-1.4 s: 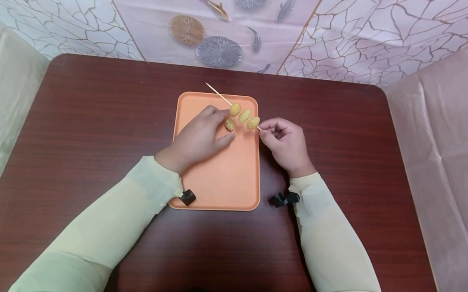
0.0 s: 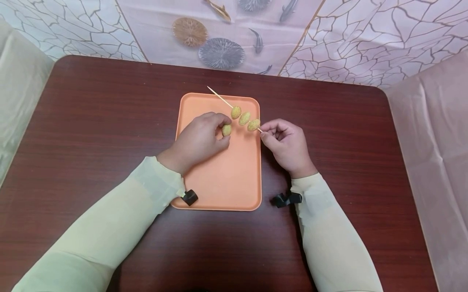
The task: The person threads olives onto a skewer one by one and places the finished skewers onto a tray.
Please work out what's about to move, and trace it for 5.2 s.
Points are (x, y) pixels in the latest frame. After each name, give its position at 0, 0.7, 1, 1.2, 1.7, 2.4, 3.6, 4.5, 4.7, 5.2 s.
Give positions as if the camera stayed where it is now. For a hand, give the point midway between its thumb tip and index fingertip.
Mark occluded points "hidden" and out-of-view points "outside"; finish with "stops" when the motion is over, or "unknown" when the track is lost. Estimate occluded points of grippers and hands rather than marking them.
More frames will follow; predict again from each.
plump green olive: (227, 130) (215, 108) (206, 98) (201, 93) (196, 88) (198, 90) (203, 96) (213, 104) (215, 105) (219, 109)
left hand: (233, 130) (221, 109) (213, 98) (208, 93) (203, 87) (205, 90) (209, 97) (219, 105) (221, 107) (225, 111)

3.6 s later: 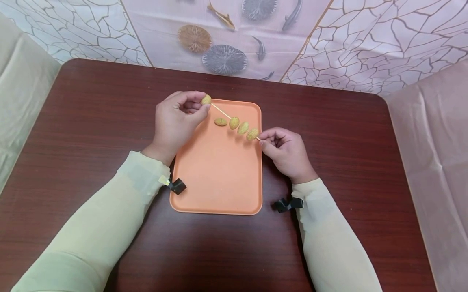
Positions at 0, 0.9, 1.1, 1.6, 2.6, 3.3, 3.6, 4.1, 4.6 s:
plump green olive: (206, 101) (216, 108) (218, 110) (221, 113) (227, 111) stops
slim green olive: (221, 122) (221, 122) (221, 122) (221, 122) (221, 122) (221, 122) (220, 121) (212, 108) (204, 97)
left hand: (212, 102) (222, 110) (224, 111) (228, 115) (232, 114) (230, 123) (228, 123) (220, 109) (212, 95)

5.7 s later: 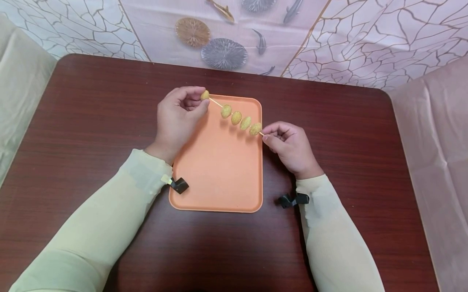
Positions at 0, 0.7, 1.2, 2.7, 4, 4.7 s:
wooden skewer with olives: (246, 123) (246, 124) (245, 124) (240, 125) (246, 133) (240, 138)
plump green olive: (226, 111) (226, 112) (226, 113) (222, 113) (241, 116) (237, 119)
slim green olive: (205, 96) (208, 100) (212, 102) (214, 104) (238, 108) (235, 111)
left hand: (212, 96) (215, 101) (219, 103) (221, 106) (222, 111) (222, 112)
right hand: (268, 136) (266, 136) (267, 137) (261, 140) (260, 158) (249, 159)

